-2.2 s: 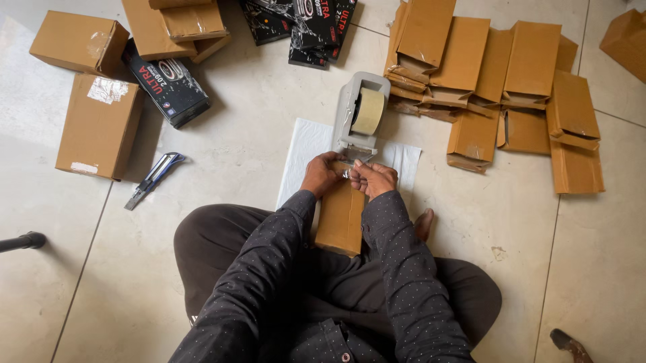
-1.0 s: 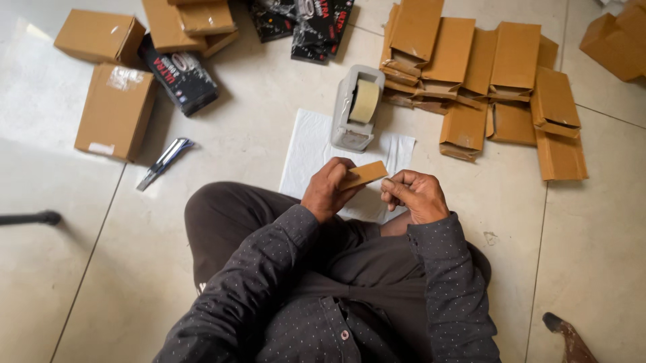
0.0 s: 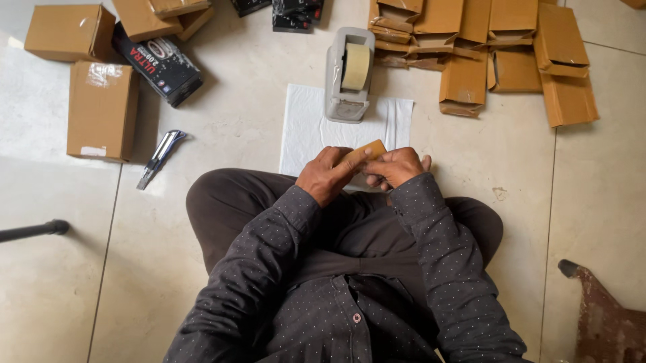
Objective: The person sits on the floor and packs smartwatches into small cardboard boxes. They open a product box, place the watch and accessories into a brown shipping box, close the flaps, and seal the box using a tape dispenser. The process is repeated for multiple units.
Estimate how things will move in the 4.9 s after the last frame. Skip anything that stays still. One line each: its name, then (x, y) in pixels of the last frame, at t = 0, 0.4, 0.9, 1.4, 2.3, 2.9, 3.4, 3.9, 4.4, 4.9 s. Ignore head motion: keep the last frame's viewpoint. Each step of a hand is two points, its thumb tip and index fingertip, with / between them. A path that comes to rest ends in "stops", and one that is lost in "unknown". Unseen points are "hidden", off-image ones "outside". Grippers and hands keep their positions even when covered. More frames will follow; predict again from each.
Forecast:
small brown cardboard shipping box: (363, 155) (364, 157) (358, 164) (347, 159) (345, 178) (345, 186) (350, 177) (355, 158) (346, 158) (347, 158)
strip of clear tape: (363, 161) (359, 166) (360, 167) (352, 153) hidden hidden hidden hidden hidden hidden
left hand: (352, 172)/(367, 148) (347, 177)/(370, 143) (353, 179)/(367, 141) (336, 168)/(354, 125) (340, 157)/(305, 152) (317, 145)/(306, 166) (332, 145)/(316, 132) (333, 136)/(312, 131) (345, 142)/(322, 137) (347, 139)/(326, 137)
right hand: (366, 166)/(369, 172) (357, 173)/(361, 173) (367, 185)/(373, 177) (360, 169)/(365, 156) (358, 183)/(366, 176) (361, 175)/(374, 187) (383, 160)/(382, 168) (379, 149)/(394, 146) (352, 143)/(376, 143) (352, 145)/(369, 143)

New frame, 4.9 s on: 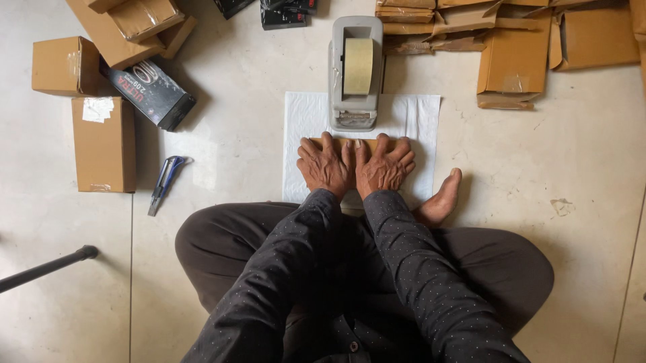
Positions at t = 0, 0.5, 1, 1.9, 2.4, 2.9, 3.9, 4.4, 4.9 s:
left hand: (350, 140)/(327, 137) (342, 137)/(331, 141) (341, 142)/(330, 143) (346, 144)/(329, 148) (339, 141)/(331, 145) (341, 141)/(333, 143) (344, 142)/(332, 144) (340, 156)/(308, 138) (355, 182)/(318, 142)
right hand: (359, 143)/(381, 137) (361, 148)/(373, 138) (362, 148)/(371, 142) (359, 150)/(364, 147) (362, 147)/(364, 144) (358, 147)/(364, 144) (361, 144)/(369, 141) (360, 154)/(394, 134) (377, 165)/(393, 138)

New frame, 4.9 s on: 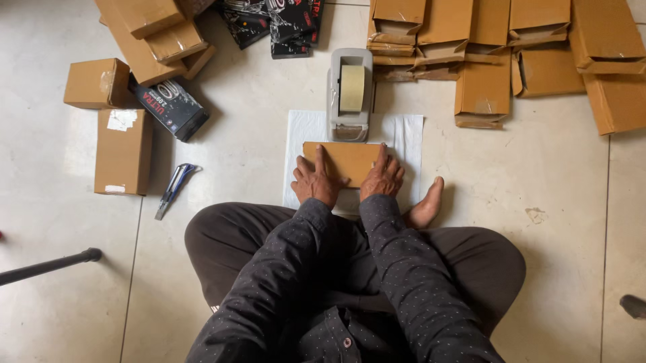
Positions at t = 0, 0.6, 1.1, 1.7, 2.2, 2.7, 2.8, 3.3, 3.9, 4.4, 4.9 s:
small brown cardboard shipping box: (345, 165) (351, 177) (353, 172) (353, 171) (346, 167) (351, 159) (351, 164) (359, 171) (356, 166) (354, 165) (349, 163)
left hand: (349, 184)/(317, 147) (337, 207)/(328, 149) (333, 205)/(321, 156) (348, 166)/(324, 145) (297, 150)/(295, 144) (306, 170)/(309, 159) (304, 170)/(308, 159) (320, 166)/(316, 167) (346, 158)/(320, 159) (349, 147)/(321, 157) (343, 143)/(316, 144)
right hand: (368, 170)/(382, 146) (366, 208)/(374, 153) (372, 200)/(374, 154) (373, 145)/(388, 150) (370, 153)/(387, 144) (345, 160)/(382, 140) (369, 152)/(391, 137) (386, 156)/(406, 152) (374, 157)/(392, 141) (375, 152)/(391, 141) (350, 151)/(377, 138)

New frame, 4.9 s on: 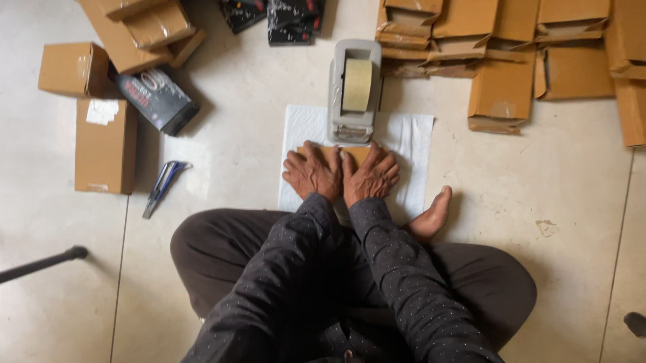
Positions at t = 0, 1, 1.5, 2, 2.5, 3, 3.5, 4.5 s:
left hand: (338, 148)/(307, 147) (340, 154)/(315, 146) (337, 149)/(319, 151) (333, 147)/(319, 145) (333, 146)/(319, 148) (347, 152)/(339, 142) (329, 154)/(321, 144) (326, 163)/(286, 148)
right hand: (345, 156)/(376, 143) (348, 161)/(376, 144) (347, 155)/(375, 143) (352, 149)/(374, 143) (355, 147)/(373, 144) (353, 150)/(361, 144) (358, 153)/(364, 142) (362, 166)/(384, 148)

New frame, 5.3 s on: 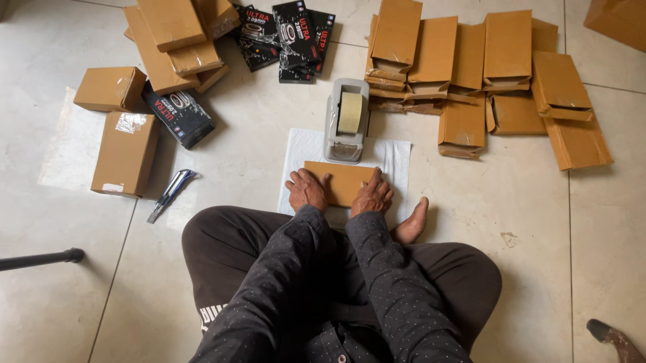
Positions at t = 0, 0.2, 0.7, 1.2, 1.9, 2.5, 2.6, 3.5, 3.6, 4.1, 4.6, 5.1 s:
small brown cardboard shipping box: (340, 185) (340, 184) (330, 175) (310, 148) (267, 124) (237, 90) (237, 86) (243, 77) stops
black ULTRA smartwatch box lid: (296, 34) (296, 34) (296, 34) (296, 34) (296, 34) (296, 34) (296, 34) (296, 34) (296, 34) (312, 34) (360, 120) (330, 132)
left hand: (330, 175)/(304, 177) (336, 180)/(302, 174) (305, 169)/(287, 172) (304, 180)/(302, 176) (266, 153)/(271, 152) (241, 115)/(247, 120) (240, 108)/(247, 112) (312, 58)/(285, 50) (334, 49)/(307, 35) (316, 97)/(292, 79) (326, 183)/(331, 169) (326, 152)/(323, 154)
right hand: (360, 184)/(379, 167) (354, 184)/(377, 166) (368, 181)/(370, 178) (338, 189)/(339, 184) (336, 197)/(338, 198) (331, 185)/(336, 187) (330, 184)/(335, 185) (325, 194)/(330, 192) (325, 194)/(331, 193) (333, 176)/(336, 177) (347, 163)/(336, 157) (350, 162)/(347, 150)

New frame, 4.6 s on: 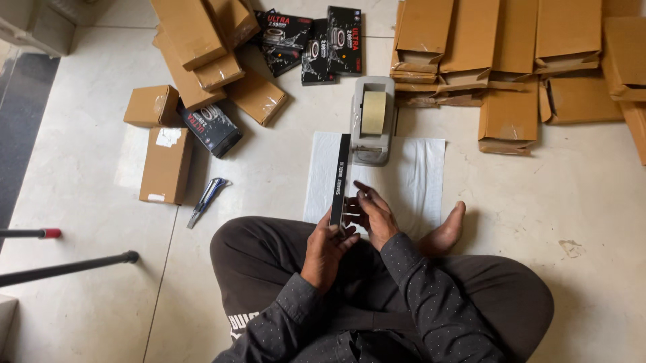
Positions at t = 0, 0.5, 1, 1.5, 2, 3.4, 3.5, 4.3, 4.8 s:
black ULTRA smartwatch box lid: (340, 182) (324, 194) (337, 193) (337, 192) (337, 200) (304, 183) stops
white smartwatch box tray: (348, 184) (346, 192) (358, 193) (354, 187) (347, 199) (342, 202) (342, 213) (376, 204) (359, 201)
smartwatch body: hidden hidden hidden hidden hidden (328, 171) (330, 169) (347, 152) (347, 152)
black ridged watch strap: hidden hidden hidden hidden hidden (353, 204) (350, 207) (365, 199) (375, 193)
left hand: (332, 225)/(342, 204) (332, 187)/(333, 186) (339, 185)/(343, 185) (338, 193)/(339, 191) (339, 192)/(330, 178) (323, 180)/(338, 179) (328, 187)/(343, 187) (374, 174)/(338, 171) (347, 186)/(324, 183)
right hand: (362, 193)/(351, 184) (365, 193)/(363, 178) (348, 199)/(380, 176) (342, 205)/(374, 164) (352, 205)/(345, 178) (359, 203)/(351, 206) (356, 207)/(351, 214) (388, 188)/(406, 180) (367, 213)/(374, 203)

